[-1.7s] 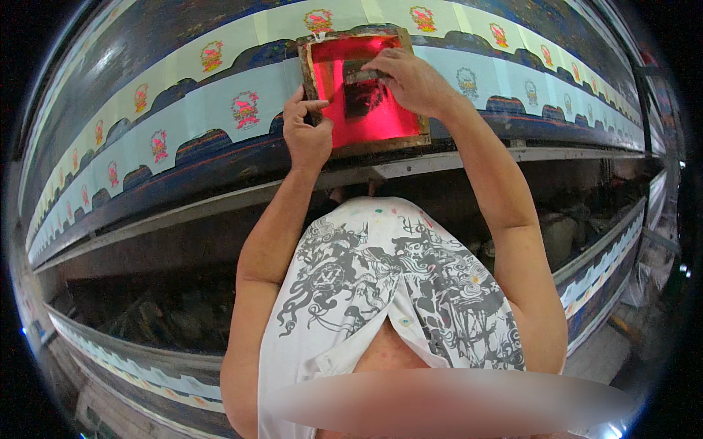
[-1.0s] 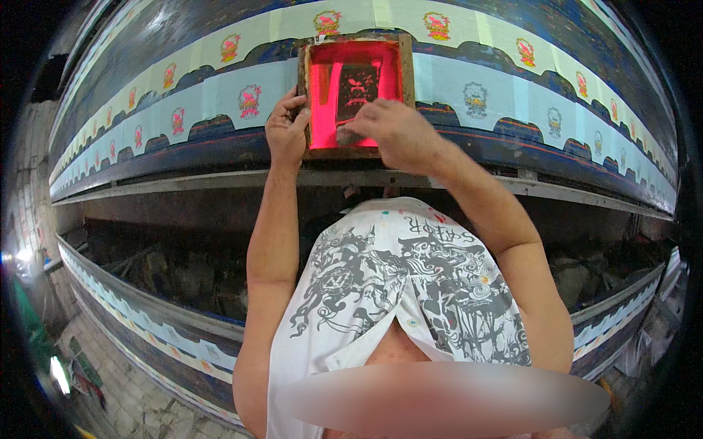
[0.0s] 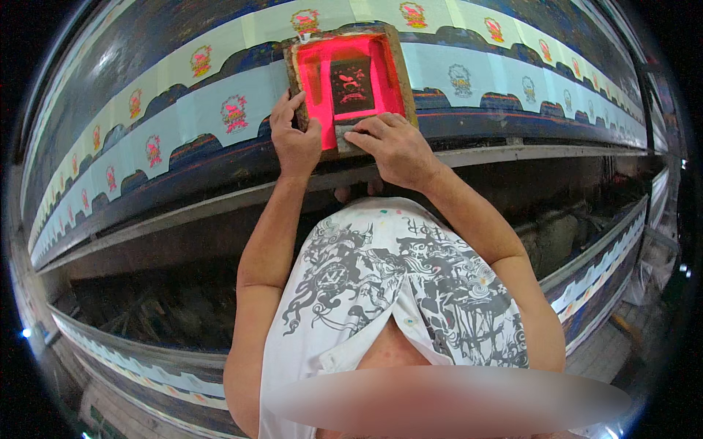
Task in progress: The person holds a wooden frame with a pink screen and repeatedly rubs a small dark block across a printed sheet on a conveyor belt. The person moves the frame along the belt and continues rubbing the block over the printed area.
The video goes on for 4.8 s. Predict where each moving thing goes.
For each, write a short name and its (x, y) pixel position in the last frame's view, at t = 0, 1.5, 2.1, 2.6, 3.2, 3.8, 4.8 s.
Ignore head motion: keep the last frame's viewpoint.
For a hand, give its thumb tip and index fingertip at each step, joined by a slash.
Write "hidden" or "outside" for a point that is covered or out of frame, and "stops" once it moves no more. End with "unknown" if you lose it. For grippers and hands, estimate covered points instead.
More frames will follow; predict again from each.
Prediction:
wooden frame with pink screen: (349, 88) (368, 89) (351, 94) (362, 103) (338, 107) (347, 97) (367, 100)
small dark squeegee block: (355, 136) (382, 136) (361, 142) (359, 78) (335, 121) (342, 114) (381, 152)
left hand: (312, 116)/(304, 95) (332, 117)/(328, 106) (318, 128)/(316, 118) (319, 123)/(317, 112) (297, 126)/(294, 113) (303, 118)/(298, 99) (327, 130)/(329, 116)
right hand: (371, 149)/(351, 137) (426, 141)/(425, 123) (379, 148)/(361, 135) (376, 87)/(360, 74) (352, 122)/(335, 114) (358, 124)/(336, 111) (418, 151)/(420, 133)

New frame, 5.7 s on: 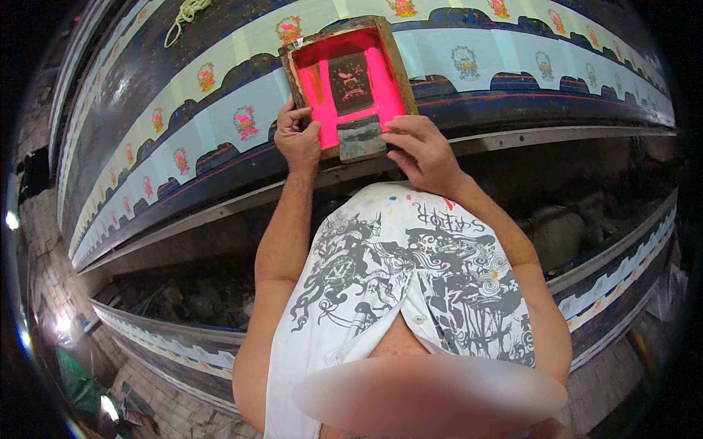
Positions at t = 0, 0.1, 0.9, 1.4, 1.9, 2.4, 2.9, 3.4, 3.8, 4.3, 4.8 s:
wooden frame with pink screen: (349, 86) (352, 86) (352, 92) (350, 89) (347, 94) (342, 93) (346, 84) (372, 73) (372, 80) (363, 82) (380, 82)
small dark squeegee block: (361, 139) (362, 139) (348, 66) (348, 85) (352, 124) (340, 96) (356, 134) (390, 130) (390, 130) (378, 134) (393, 128)
left hand: (316, 118)/(309, 109) (318, 118)/(312, 110) (321, 121)/(314, 108) (302, 83)/(298, 66) (298, 90)/(296, 76) (296, 86)/(289, 74) (305, 89)/(300, 70) (327, 79)/(323, 60) (326, 84)/(320, 68) (321, 87)/(315, 73) (338, 83)/(333, 70)
right hand: (394, 156)/(387, 138) (387, 165)/(374, 146) (366, 68)/(347, 61) (364, 93)/(346, 81) (375, 125)/(353, 117) (357, 100)/(331, 89) (374, 152)/(360, 133) (429, 130)/(431, 108) (435, 139)/(435, 117) (405, 162)/(396, 142) (410, 128)/(394, 118)

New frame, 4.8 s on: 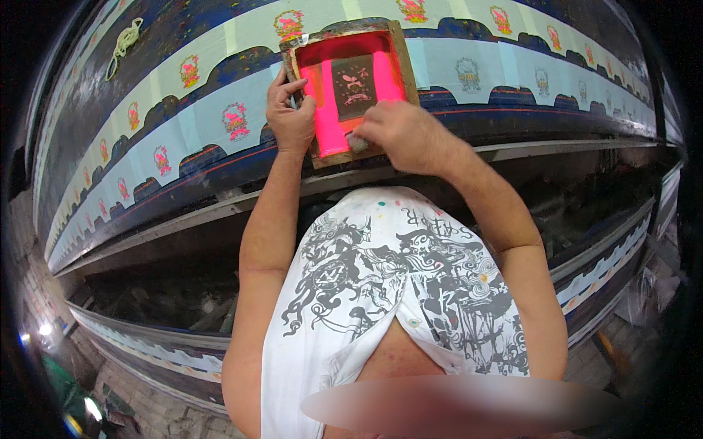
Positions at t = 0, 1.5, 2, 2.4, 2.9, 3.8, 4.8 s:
wooden frame with pink screen: (351, 91) (374, 88) (348, 87) (343, 86) (375, 78) (369, 83) (373, 85)
small dark squeegee block: (362, 140) (375, 77) (357, 138) (358, 140) (358, 140) (376, 138) (376, 80)
left hand: (309, 92)/(304, 78) (335, 95)/(327, 74) (311, 107)/(304, 85) (305, 110)/(303, 90) (333, 98)/(333, 79) (328, 104)/(324, 87) (332, 93)/(327, 79)
right hand: (380, 141)/(362, 130) (388, 85)/(370, 72) (371, 150)/(355, 136) (398, 132)/(401, 111) (428, 129)/(431, 110) (387, 157)/(375, 138) (388, 89)/(372, 75)

